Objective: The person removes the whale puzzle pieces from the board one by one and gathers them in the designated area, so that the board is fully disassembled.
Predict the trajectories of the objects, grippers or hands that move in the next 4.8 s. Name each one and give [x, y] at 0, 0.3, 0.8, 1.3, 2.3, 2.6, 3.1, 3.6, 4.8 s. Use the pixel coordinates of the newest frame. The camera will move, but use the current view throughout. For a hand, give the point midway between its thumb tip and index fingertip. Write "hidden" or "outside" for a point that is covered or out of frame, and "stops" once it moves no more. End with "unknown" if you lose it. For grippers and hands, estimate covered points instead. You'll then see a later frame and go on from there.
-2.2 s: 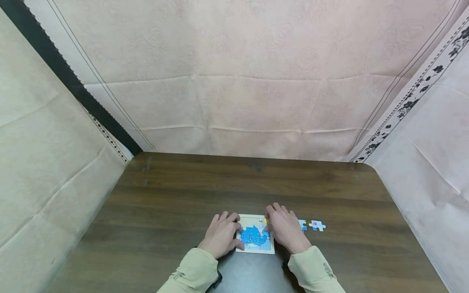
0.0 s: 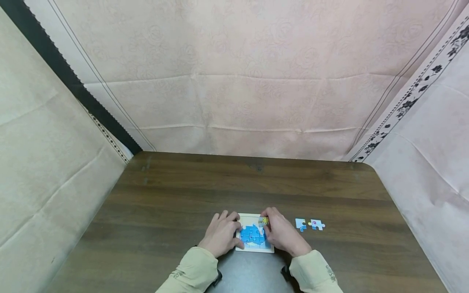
yellow and light blue corner puzzle piece: [264, 221] [264, 221] [264, 221] [264, 220] [285, 213] [329, 218] [335, 224] stops
left hand: [242, 239] [242, 239] [242, 239] [249, 236] [255, 234] [255, 233] [245, 231] [240, 233] [240, 233]
right hand: [260, 225] [259, 222] [260, 225] [259, 224] [286, 210] [327, 213] [337, 222] [335, 223] [334, 223]

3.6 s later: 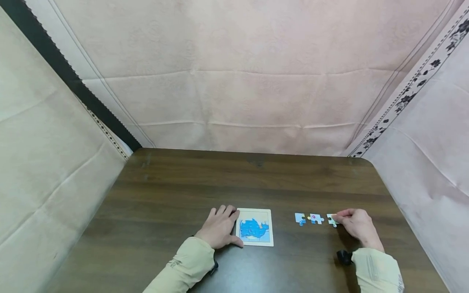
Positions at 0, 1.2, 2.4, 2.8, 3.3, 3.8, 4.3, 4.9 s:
right hand: [334, 218] [332, 218] [305, 206] [247, 222] [241, 224] [245, 227] stops

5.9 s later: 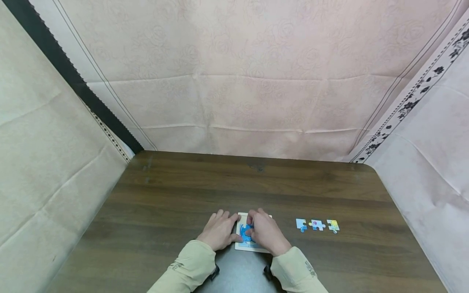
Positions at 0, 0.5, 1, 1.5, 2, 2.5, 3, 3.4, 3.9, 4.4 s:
blue edge puzzle piece with whale head: [245, 230] [245, 230] [245, 230] [244, 231] [244, 231] [244, 231] [244, 231] [246, 229] [275, 229] [304, 230]
right hand: [246, 230] [246, 230] [246, 231] [246, 231] [246, 230] [247, 230] [248, 230] [249, 229] [276, 226] [304, 226]

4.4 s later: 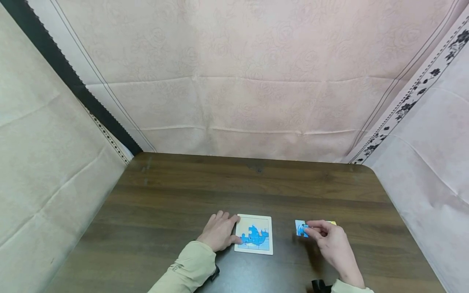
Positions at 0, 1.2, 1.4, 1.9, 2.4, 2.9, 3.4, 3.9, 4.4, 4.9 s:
blue edge puzzle piece with whale head: [303, 231] [303, 242] stops
right hand: [303, 227] [305, 239] [305, 239] [305, 240] [305, 240] [305, 241] [306, 241] [306, 241] [306, 239] [293, 233]

